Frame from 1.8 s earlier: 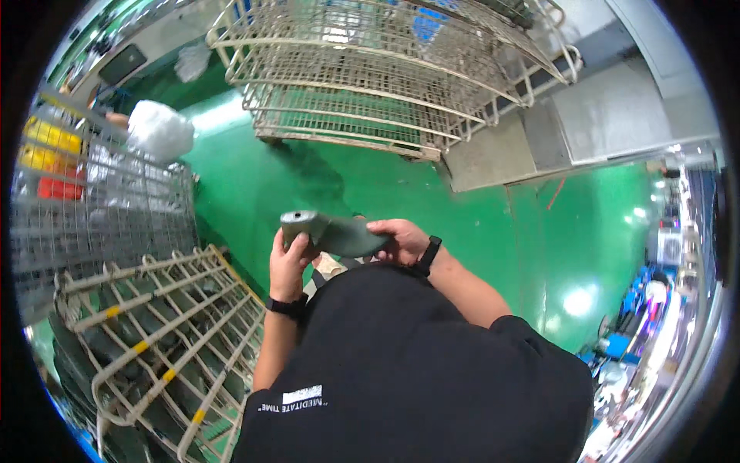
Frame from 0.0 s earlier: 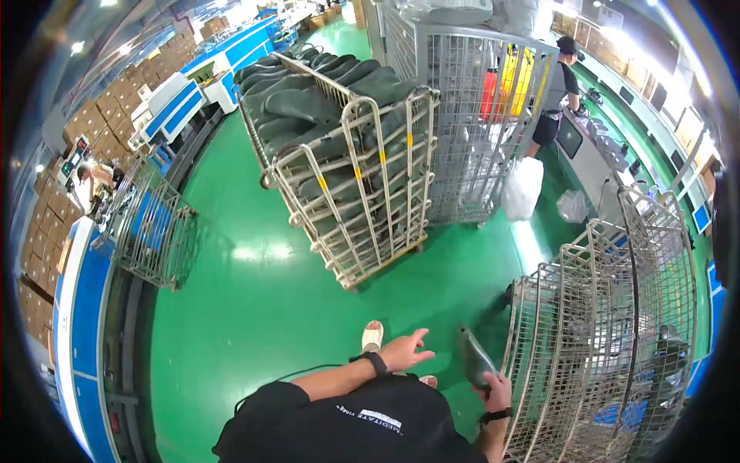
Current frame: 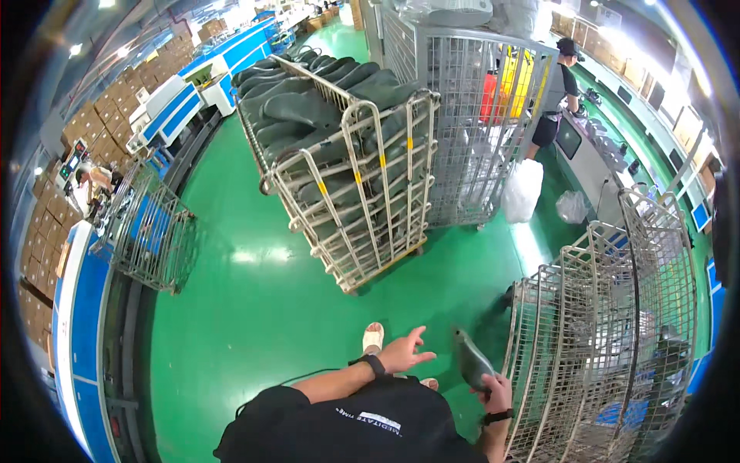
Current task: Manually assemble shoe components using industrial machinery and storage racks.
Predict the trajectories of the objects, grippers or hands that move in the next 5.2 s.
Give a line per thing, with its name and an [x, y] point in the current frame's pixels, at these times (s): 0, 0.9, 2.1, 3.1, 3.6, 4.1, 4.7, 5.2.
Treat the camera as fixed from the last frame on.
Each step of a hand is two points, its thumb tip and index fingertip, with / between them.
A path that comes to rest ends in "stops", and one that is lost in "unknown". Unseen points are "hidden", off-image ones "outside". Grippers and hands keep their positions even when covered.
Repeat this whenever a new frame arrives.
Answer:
green shoe last: [472, 360] [410, 188] [354, 74] [354, 74] [354, 74] [354, 74] hidden hidden
green shoe last: [385, 94] [385, 94] [385, 94] [388, 107] [392, 111] [373, 124] hidden hidden
left hand: [432, 354]/[423, 329] [389, 216]/[386, 190] [352, 176]/[356, 181] [380, 208]/[381, 211] [374, 202]/[374, 206] [394, 203]/[393, 204] [490, 198]/[488, 198] [533, 195]/[529, 196]
right hand: [489, 374]/[483, 373] [451, 204]/[447, 205] [384, 64]/[382, 63] [420, 92]/[412, 86] [420, 96]/[415, 94] [422, 165]/[423, 160] [517, 248]/[519, 249] [539, 269]/[541, 280]

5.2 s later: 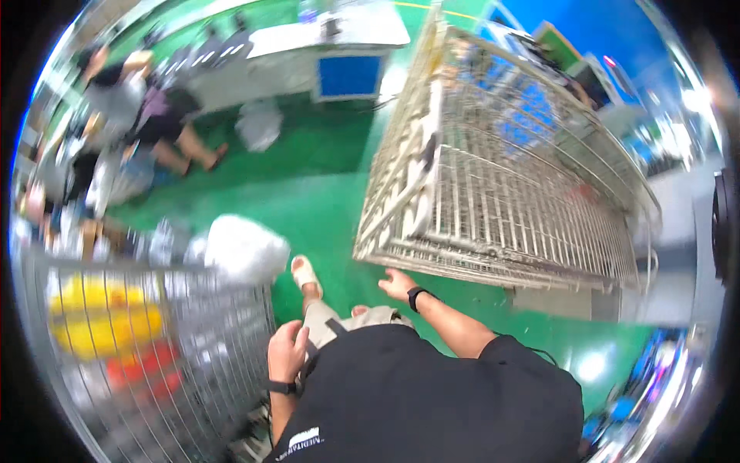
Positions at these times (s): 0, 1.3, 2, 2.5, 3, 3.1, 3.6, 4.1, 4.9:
left hand: [305, 330]/[299, 326] [327, 94]/[321, 99] [385, 54]/[381, 56] [397, 59]/[394, 60] [478, 82]/[475, 84] [490, 83]/[486, 84] [488, 64]/[485, 64] [514, 60]/[512, 61] [534, 59]/[533, 59]
right hand: [379, 283]/[384, 270] [389, 168]/[391, 178] [366, 144]/[363, 153] [346, 150]/[342, 158] [387, 123]/[382, 122] [409, 125]/[405, 124] [558, 95]/[558, 101] [585, 56]/[593, 56] [583, 56]/[589, 57]

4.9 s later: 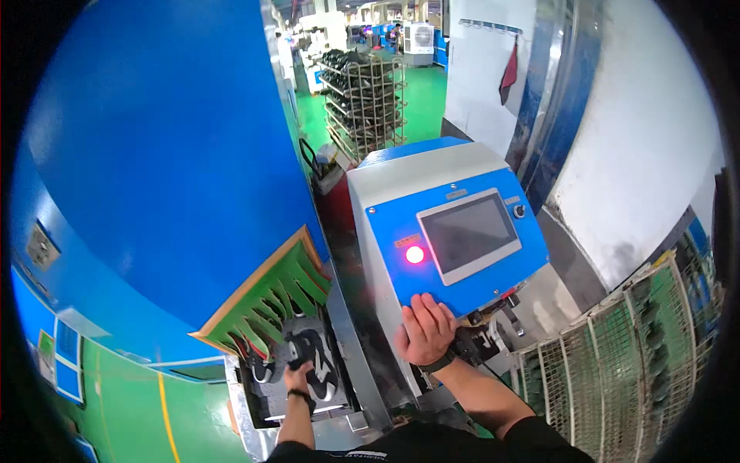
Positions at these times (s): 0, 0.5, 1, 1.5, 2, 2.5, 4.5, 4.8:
black and white sneaker: [313, 360] [412, 409] [505, 389] [505, 373] [481, 351] [484, 349] [562, 401] [558, 402]
left hand: [309, 364]/[301, 358] [399, 435]/[387, 405] [470, 404]/[468, 404] [456, 409]/[450, 409] [439, 414]/[435, 414] [455, 400]/[448, 402] [538, 400]/[539, 389] [530, 403]/[527, 391]
right hand: [405, 325]/[409, 306] [418, 439]/[423, 365] [502, 379]/[496, 349] [500, 370]/[502, 334] [466, 353]/[466, 318] [471, 352]/[480, 321] unknown

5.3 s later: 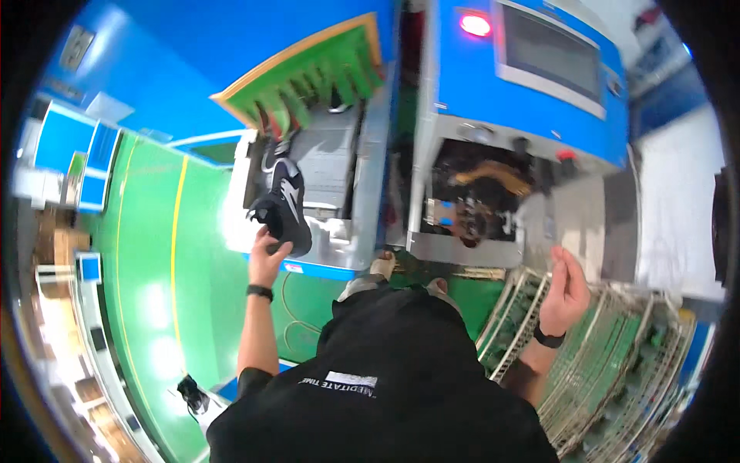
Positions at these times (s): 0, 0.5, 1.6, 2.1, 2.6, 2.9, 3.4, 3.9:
black and white sneaker: [284, 208] [270, 230] stops
black and white sneaker: [275, 150] [270, 147] [449, 281] [511, 250] [493, 223] [499, 220] [489, 290] [405, 289]
green shoe last: hidden hidden [407, 240] hidden hidden hidden [488, 219] [472, 224]
left hand: [287, 250]/[278, 248] [276, 176]/[264, 164] [407, 276]/[407, 259] [434, 264]/[433, 272] [433, 243]/[435, 250] [426, 249]/[428, 258] [462, 252]/[471, 286] [412, 262]/[414, 267]
right hand: [563, 267]/[565, 252] [441, 99]/[447, 82] [457, 259]/[444, 244] [502, 243]/[532, 200] [484, 205]/[504, 165] [488, 208]/[510, 169] [470, 307]/[498, 282] [461, 242]/[484, 226]

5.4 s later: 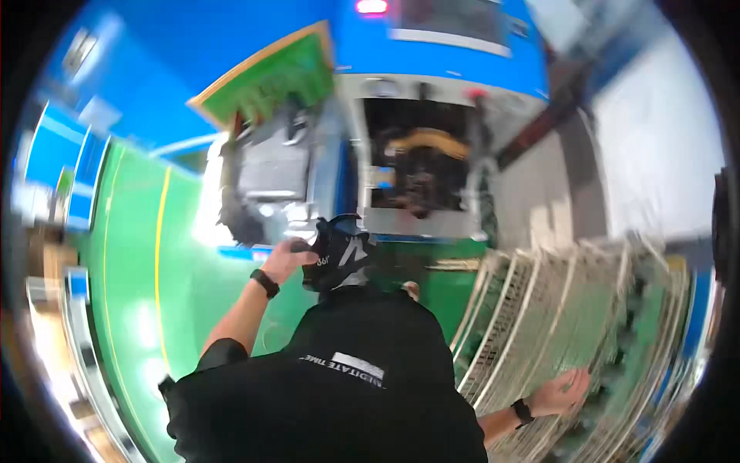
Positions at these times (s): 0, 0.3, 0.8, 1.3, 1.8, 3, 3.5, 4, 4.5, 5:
black and white sneaker: [239, 215] [218, 224] [223, 325] outside hidden hidden hidden hidden hidden hidden
black and white sneaker: [339, 253] [243, 213] [239, 318] outside hidden hidden hidden hidden hidden hidden
black and white sneaker: [296, 120] [296, 120] [296, 120] [296, 120] [296, 120] [344, 187] [423, 261] [440, 236] [421, 194] [426, 185]
green shoe last: hidden hidden hidden hidden hidden [244, 132] [328, 151] [402, 173] hidden hidden
left hand: [316, 264]/[313, 255] [245, 244]/[241, 245] [243, 338]/[240, 342] outside [280, 205]/[279, 201] [305, 186]/[297, 191] [415, 260]/[387, 255] [364, 210]/[372, 223] [365, 231]/[362, 237] [358, 222]/[358, 226]
right hand: [572, 369]/[580, 366] [473, 237]/[478, 230] [368, 205]/[367, 196] [333, 219]/[330, 213] [321, 83]/[325, 66] [308, 185]/[342, 121] [422, 244]/[433, 210] [454, 207]/[454, 189] [398, 177]/[416, 144] [406, 174]/[427, 140]

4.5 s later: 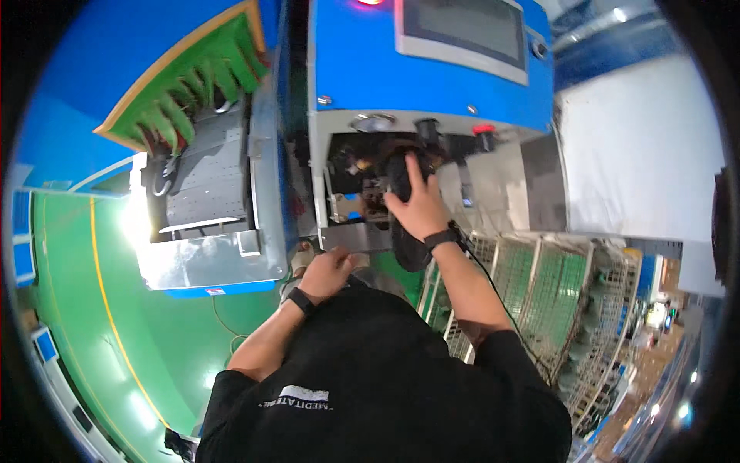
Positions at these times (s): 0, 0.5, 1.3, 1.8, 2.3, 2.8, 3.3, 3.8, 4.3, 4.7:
black and white sneaker: [408, 208] [416, 202] [355, 290] [377, 270] [329, 287] [188, 252] stops
black and white sneaker: [166, 172] [166, 172] [166, 172] [166, 172] [166, 172] [166, 172] [169, 163] [221, 183] [406, 278] [436, 229]
green shoe last: hidden hidden [418, 242] [540, 299] hidden hidden hidden hidden [559, 275] [559, 275]
left hand: [354, 258]/[348, 259] [344, 246]/[341, 247] [362, 273]/[368, 278] [370, 282]/[364, 260] [302, 303]/[292, 279] [207, 283]/[200, 286] [194, 146]/[172, 149] [205, 213]/[230, 174] [362, 289]/[356, 291] [360, 253]/[359, 266]
right hand: [390, 196]/[412, 156] [399, 192]/[430, 159] [381, 246]/[409, 221] [496, 302]/[516, 297] [534, 266]/[540, 260] [366, 122]/[389, 84] [344, 123]/[382, 88] [287, 217]/[317, 135] [411, 254]/[395, 251] [426, 221]/[453, 176]

